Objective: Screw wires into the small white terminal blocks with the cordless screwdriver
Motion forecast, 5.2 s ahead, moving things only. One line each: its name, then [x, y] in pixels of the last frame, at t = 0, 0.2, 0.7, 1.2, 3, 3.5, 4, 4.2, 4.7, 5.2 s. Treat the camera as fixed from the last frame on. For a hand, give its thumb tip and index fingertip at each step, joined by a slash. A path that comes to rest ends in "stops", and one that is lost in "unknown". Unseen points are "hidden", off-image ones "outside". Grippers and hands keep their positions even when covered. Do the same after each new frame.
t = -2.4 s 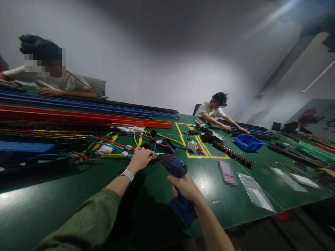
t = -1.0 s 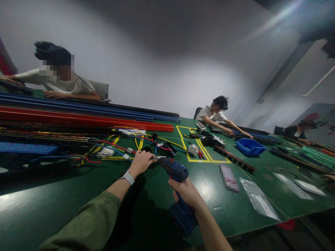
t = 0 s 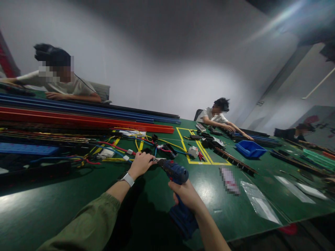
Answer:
blue cordless screwdriver: [177, 179] [177, 179] [177, 179] [177, 179] [195, 159] stops
small white terminal block: [153, 160] [153, 161] [153, 160] [153, 161] [158, 154] [157, 154] [156, 155] stops
short red wire: hidden hidden hidden hidden hidden hidden [207, 158] [212, 158] [175, 156] [168, 160]
left hand: [156, 161]/[155, 158] [156, 161]/[155, 158] [156, 161]/[155, 158] [156, 161]/[155, 158] [154, 158]/[155, 154] [153, 158]/[154, 155] [152, 158]/[153, 156] stops
right hand: [169, 183]/[168, 176] [169, 183]/[168, 178] [169, 183]/[168, 179] [169, 183]/[168, 178] [206, 160]/[205, 153] unknown

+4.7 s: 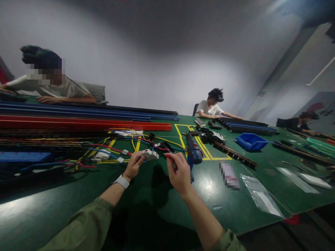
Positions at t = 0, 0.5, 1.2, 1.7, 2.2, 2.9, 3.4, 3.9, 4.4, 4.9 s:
blue cordless screwdriver: [192, 157] [192, 157] [192, 157] [192, 157] [192, 157] [189, 168] [186, 177] [183, 182] stops
small white terminal block: [150, 155] [150, 156] [154, 160] stops
short red wire: [169, 156] [163, 159] [164, 163] stops
left hand: [143, 158]/[147, 154] [145, 158]/[148, 155] [152, 163]/[150, 161] stops
right hand: [170, 162]/[167, 156] [163, 159]/[160, 156] [166, 162]/[164, 162] [168, 164]/[167, 156] [183, 174]/[184, 168] unknown

